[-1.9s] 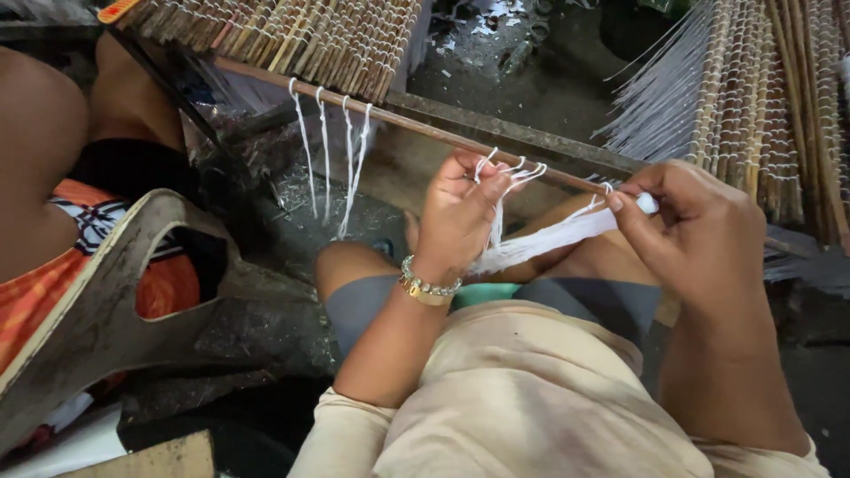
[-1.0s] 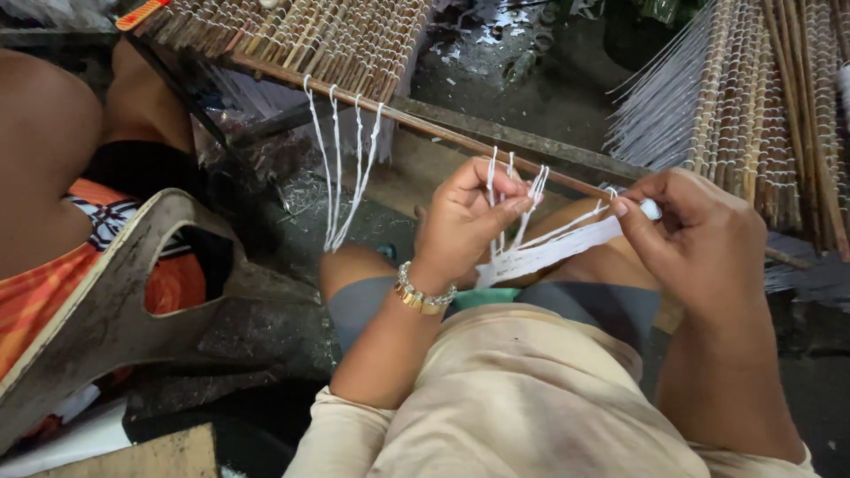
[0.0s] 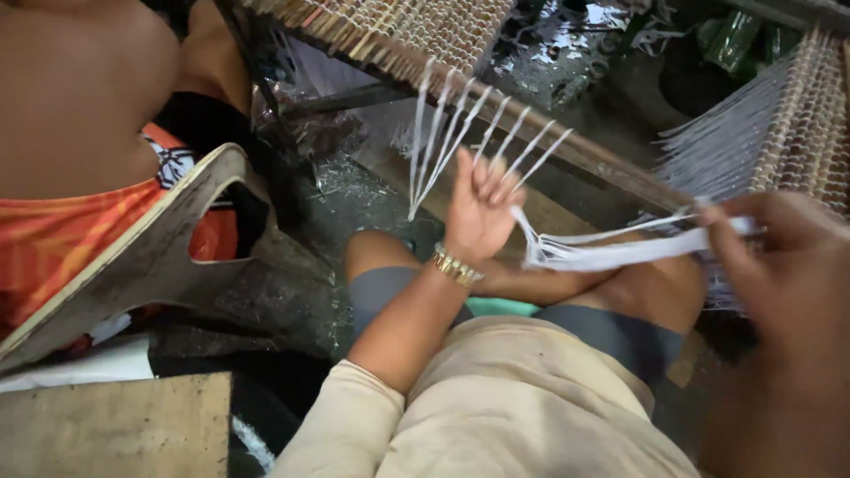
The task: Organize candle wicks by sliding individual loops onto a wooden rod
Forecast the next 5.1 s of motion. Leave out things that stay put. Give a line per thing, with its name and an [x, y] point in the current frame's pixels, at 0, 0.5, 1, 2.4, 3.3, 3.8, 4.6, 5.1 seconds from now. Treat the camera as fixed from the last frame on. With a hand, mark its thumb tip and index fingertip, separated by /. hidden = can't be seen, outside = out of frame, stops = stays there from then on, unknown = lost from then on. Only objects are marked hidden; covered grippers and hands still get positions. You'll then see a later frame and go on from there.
wooden rod: [511, 109] [526, 105] [471, 123] [460, 103] [461, 98] [464, 95] [474, 107] [460, 89]
bundle of white wicks: [637, 251] [644, 244] [629, 263] [632, 257] [647, 252] [619, 252] [633, 257] [625, 251]
left hand: [459, 157]/[476, 184] [510, 229]/[509, 241] [627, 228]/[632, 219] [603, 212]/[611, 217] [633, 253]/[638, 247] [580, 193]/[578, 195] [577, 206]/[588, 203] [569, 189]/[584, 209]
right hand: [705, 211]/[711, 219] [717, 201]/[729, 201] [712, 231]/[684, 223] [666, 224]/[686, 241] [684, 228]/[672, 212] [673, 218]/[681, 224] [701, 237]/[683, 222] [676, 224]/[658, 201]

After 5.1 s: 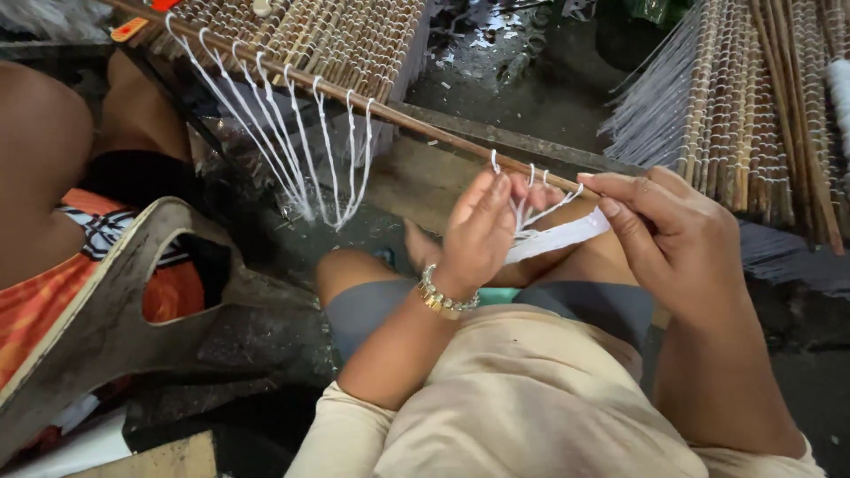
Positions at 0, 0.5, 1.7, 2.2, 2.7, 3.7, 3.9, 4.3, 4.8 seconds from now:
wooden rod: [369, 106] [381, 106] hidden hidden [501, 145] [409, 136] [385, 121] [379, 113] [403, 95]
bundle of white wicks: [564, 234] [551, 237] hidden hidden [632, 248] [574, 241] [585, 249] [587, 234] [602, 222]
left hand: [501, 183]/[520, 199] [429, 145]/[439, 166] [401, 209]/[404, 208] [339, 187]/[346, 176] [378, 151]/[384, 109] [556, 196]/[574, 193] [582, 236]/[580, 228] [559, 209]/[563, 208] [585, 232]/[586, 217]

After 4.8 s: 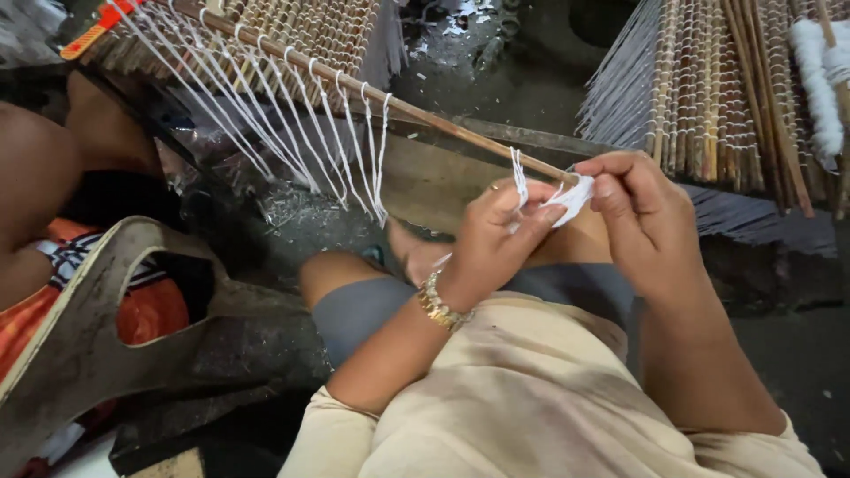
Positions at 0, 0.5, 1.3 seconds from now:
wooden rod: [359, 88] [352, 94] [353, 109]
bundle of white wicks: [571, 200] [573, 211] [552, 223]
left hand: [556, 212]/[556, 196] [554, 210]/[558, 191] [493, 185]/[498, 179]

